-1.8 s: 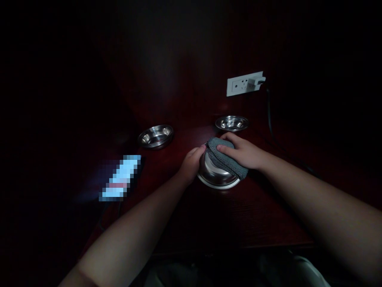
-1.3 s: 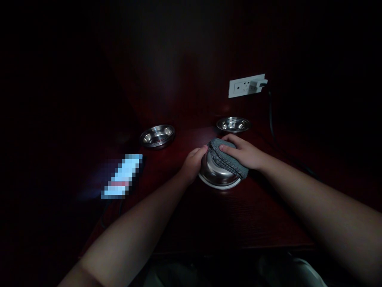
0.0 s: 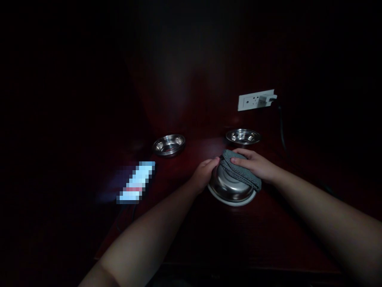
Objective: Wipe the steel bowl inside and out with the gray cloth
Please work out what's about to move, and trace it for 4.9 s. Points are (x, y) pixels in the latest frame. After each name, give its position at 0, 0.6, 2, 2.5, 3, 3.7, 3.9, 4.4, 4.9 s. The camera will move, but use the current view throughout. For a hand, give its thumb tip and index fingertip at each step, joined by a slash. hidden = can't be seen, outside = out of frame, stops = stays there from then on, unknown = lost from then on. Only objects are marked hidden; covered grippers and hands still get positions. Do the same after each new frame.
steel bowl: (232, 181) (231, 182) (231, 181) (231, 182) (232, 184) (232, 185) (232, 185) (233, 184) (239, 153)
gray cloth: (240, 170) (241, 170) (240, 166) (241, 165) (241, 170) (242, 173) (241, 172) (242, 163) (247, 159)
left hand: (221, 158)/(226, 163) (220, 158)/(223, 166) (219, 159)/(224, 166) (220, 158)/(224, 165) (221, 159)/(226, 166) (221, 159)/(226, 167) (221, 159)/(226, 167) (221, 159)/(226, 165) (213, 154)/(220, 163)
right hand: (230, 160)/(227, 159) (231, 162)/(226, 159) (231, 155)/(225, 160) (231, 153)/(226, 160) (231, 164)/(225, 162) (233, 174)/(225, 163) (231, 169)/(224, 163) (232, 154)/(228, 159) unknown

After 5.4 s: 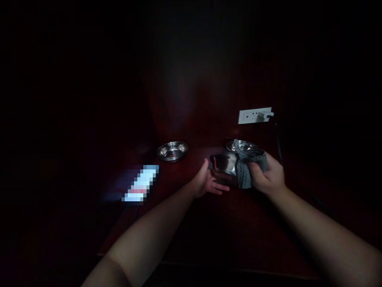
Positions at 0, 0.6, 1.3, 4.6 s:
steel bowl: (233, 170) (221, 172) (216, 162) (235, 144)
gray cloth: (248, 166) (229, 178) hidden hidden
left hand: (205, 159)/(228, 174) (207, 164)/(220, 169) (210, 166)/(207, 159) (231, 146)/(219, 144)
right hand: (247, 162)/(244, 161) (233, 176)/(229, 177) unknown

